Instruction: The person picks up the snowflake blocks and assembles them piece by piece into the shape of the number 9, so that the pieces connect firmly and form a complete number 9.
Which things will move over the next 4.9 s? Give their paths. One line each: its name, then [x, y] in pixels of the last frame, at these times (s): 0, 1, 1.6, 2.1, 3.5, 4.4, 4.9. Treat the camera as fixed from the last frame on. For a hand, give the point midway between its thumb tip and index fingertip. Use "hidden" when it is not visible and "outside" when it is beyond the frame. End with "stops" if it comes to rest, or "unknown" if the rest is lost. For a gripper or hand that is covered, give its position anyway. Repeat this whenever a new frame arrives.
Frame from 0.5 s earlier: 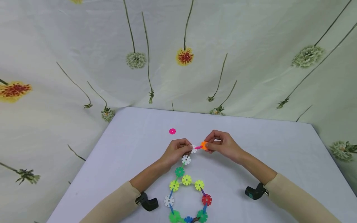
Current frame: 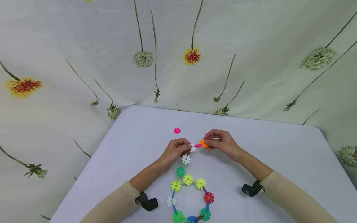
multicolored snowflake block assembly: [188, 180] [185, 178] [184, 177] [181, 179] [177, 179] [180, 178] [180, 178]
orange snowflake block: [204, 144] [206, 148] [206, 148] [201, 144] [194, 142] [199, 143] [200, 144]
pink snowflake block: [177, 131] [177, 131] [177, 131] [177, 131] [182, 130] [208, 141] [207, 142]
left hand: [184, 147] [186, 147] [187, 146] [181, 145] [174, 145] [179, 145] [181, 145]
right hand: [198, 140] [200, 144] [199, 144] [194, 135] [177, 130] [202, 139] [201, 142]

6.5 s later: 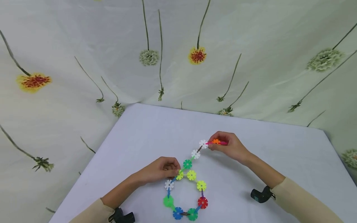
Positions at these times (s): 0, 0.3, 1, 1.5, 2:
multicolored snowflake block assembly: [191, 176] [192, 170] [205, 168] [211, 161] [222, 146]
orange snowflake block: [216, 142] [222, 147] [238, 168] [246, 179] [245, 177]
pink snowflake block: [223, 143] [228, 151] [243, 171] [248, 187] [243, 185]
left hand: [173, 172] [173, 166] [188, 157] [185, 140] [181, 144]
right hand: [201, 145] [206, 146] [201, 155] [210, 151] [225, 140]

